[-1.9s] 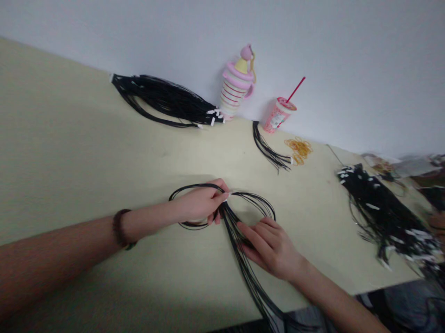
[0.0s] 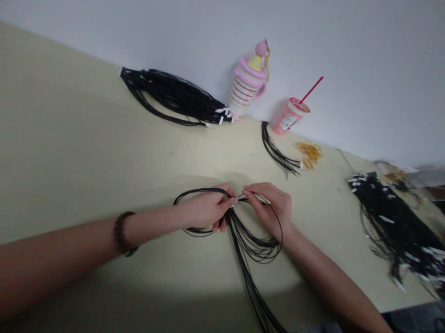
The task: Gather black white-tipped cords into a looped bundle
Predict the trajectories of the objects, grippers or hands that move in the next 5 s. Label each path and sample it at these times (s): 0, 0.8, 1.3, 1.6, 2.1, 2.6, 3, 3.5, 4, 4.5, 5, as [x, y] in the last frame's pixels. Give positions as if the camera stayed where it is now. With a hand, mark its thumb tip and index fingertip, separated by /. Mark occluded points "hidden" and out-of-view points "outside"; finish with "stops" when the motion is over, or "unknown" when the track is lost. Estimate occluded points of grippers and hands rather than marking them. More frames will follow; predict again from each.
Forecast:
right hand: [248, 195]/[243, 192] [248, 197]/[243, 193] [246, 200]/[243, 197] [244, 201]/[241, 197] [242, 202]/[239, 200] [240, 200]/[238, 201] [285, 280]/[280, 268] [275, 249]/[267, 246] [239, 240]/[244, 242] [241, 235]/[233, 234] [230, 217]/[230, 228]

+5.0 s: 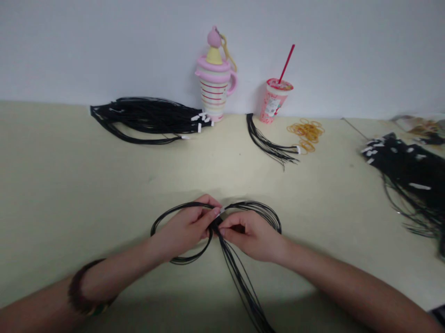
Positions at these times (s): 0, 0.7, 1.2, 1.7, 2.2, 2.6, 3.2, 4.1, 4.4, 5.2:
left hand: [219, 209]/[220, 214] [221, 214]/[223, 218] [223, 214]/[223, 218] [222, 214]/[223, 218] [222, 211]/[223, 216] [224, 215]/[223, 221] [225, 216]/[225, 221] [225, 213]/[224, 218] stops
right hand: [220, 232]/[223, 243] [226, 234]/[229, 243] [226, 234]/[227, 240] [227, 232]/[230, 241] [219, 228]/[231, 243] [225, 230]/[233, 241] [229, 233]/[235, 244] [244, 230]/[235, 226] [254, 251]/[251, 248] [324, 323]/[319, 310]

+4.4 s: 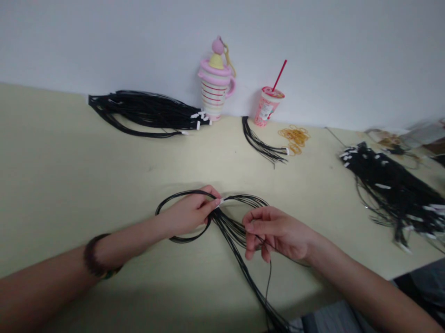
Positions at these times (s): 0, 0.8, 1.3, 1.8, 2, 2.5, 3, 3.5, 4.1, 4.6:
right hand: [248, 229]/[245, 230] [303, 284]/[300, 279] [293, 222]/[295, 227] [286, 210]/[282, 212] [292, 220]/[287, 221] [305, 249]/[300, 251] [295, 247]/[290, 253] [323, 210]/[319, 206] [238, 195]/[234, 192] [241, 199]/[233, 194]

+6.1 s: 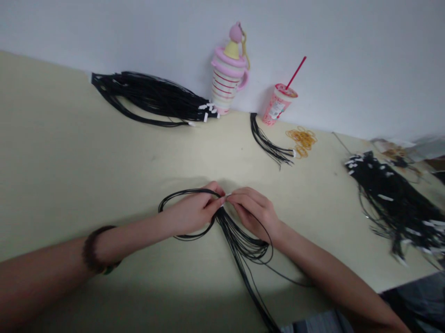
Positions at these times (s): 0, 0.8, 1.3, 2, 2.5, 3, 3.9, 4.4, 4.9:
right hand: [237, 208]/[228, 203] [231, 202]/[227, 200] [287, 249]/[289, 237] [265, 275]/[265, 274] [293, 307]/[281, 282] unknown

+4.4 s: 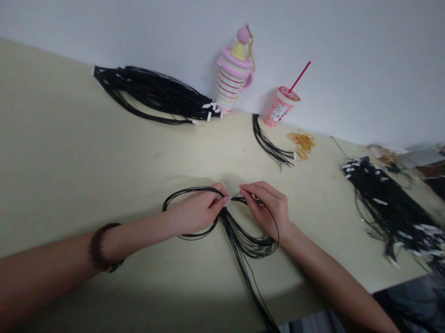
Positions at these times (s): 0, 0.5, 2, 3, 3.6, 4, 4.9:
right hand: [247, 197]/[239, 189] [243, 201]/[235, 193] [239, 198]/[233, 194] [235, 197]/[231, 197] [246, 194]/[242, 192] [275, 255]/[261, 241] [244, 245]/[240, 247]

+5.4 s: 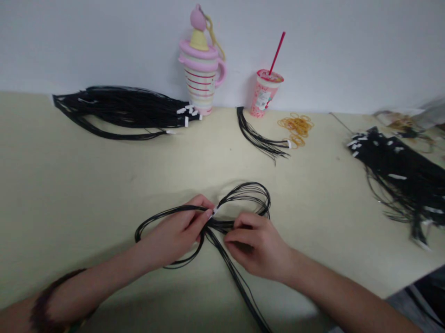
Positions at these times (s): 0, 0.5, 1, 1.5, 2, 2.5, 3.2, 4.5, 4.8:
right hand: [232, 246]/[225, 248] [216, 233]/[222, 245] [219, 235]/[222, 241] [222, 239]/[224, 242] [246, 238]/[239, 236] [262, 205]/[258, 204] [270, 239]/[261, 233] [333, 164]/[336, 150] [304, 171]/[306, 159]

